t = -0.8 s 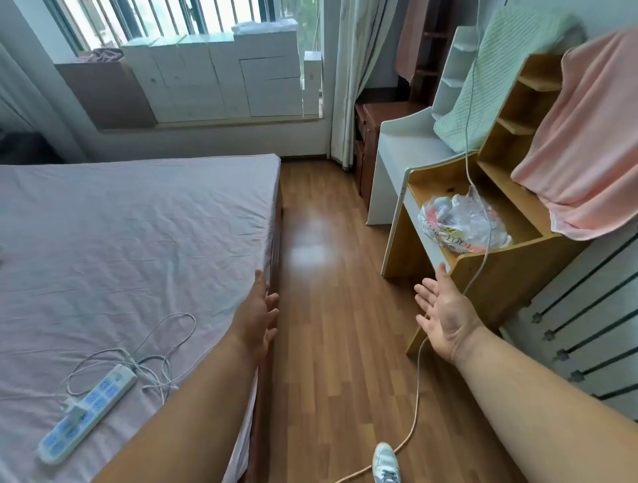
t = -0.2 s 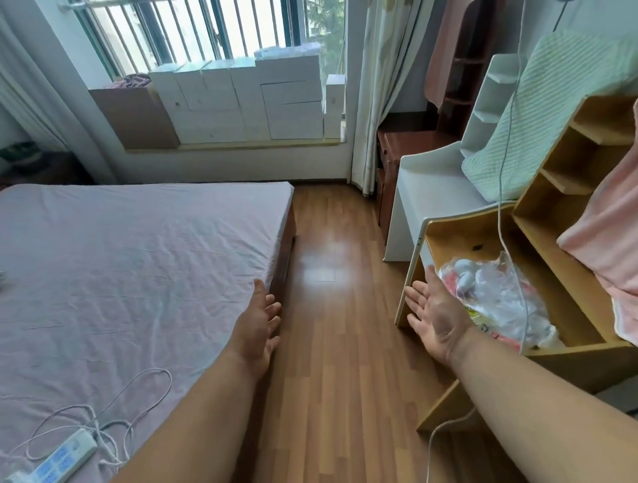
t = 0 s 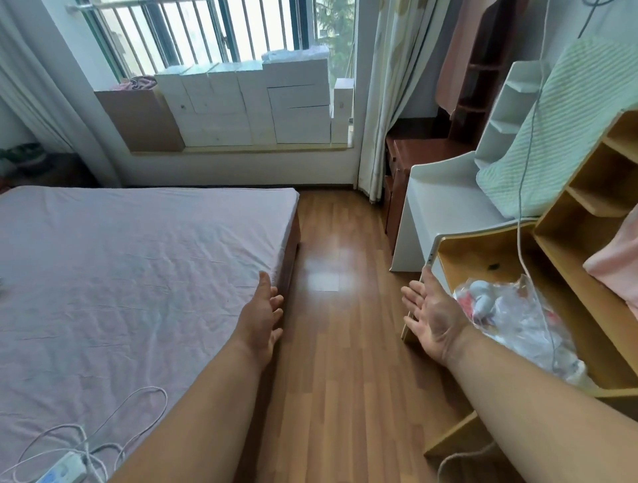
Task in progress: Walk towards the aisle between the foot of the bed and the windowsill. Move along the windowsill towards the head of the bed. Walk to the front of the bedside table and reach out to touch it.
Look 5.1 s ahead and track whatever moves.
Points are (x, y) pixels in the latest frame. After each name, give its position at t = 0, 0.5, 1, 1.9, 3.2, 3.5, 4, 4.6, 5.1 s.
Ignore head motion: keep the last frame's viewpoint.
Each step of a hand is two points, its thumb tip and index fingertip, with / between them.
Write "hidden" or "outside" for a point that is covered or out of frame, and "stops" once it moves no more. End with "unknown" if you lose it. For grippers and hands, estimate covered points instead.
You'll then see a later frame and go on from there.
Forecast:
left hand: (266, 272)/(278, 289) (276, 199)/(284, 216) (306, 156)/(313, 168) (303, 119)/(307, 131) (249, 90)/(252, 108) (220, 93)/(225, 110) (182, 100)/(189, 118) (117, 105)/(127, 124) (79, 102)/(88, 119)
right hand: (421, 267)/(407, 283) (374, 204)/(372, 223) (388, 161)/(382, 179) (356, 129)/(355, 143) (287, 79)/(286, 95) (253, 82)/(255, 96) (200, 83)/(204, 99) (144, 89)/(149, 102) (107, 89)/(112, 101)

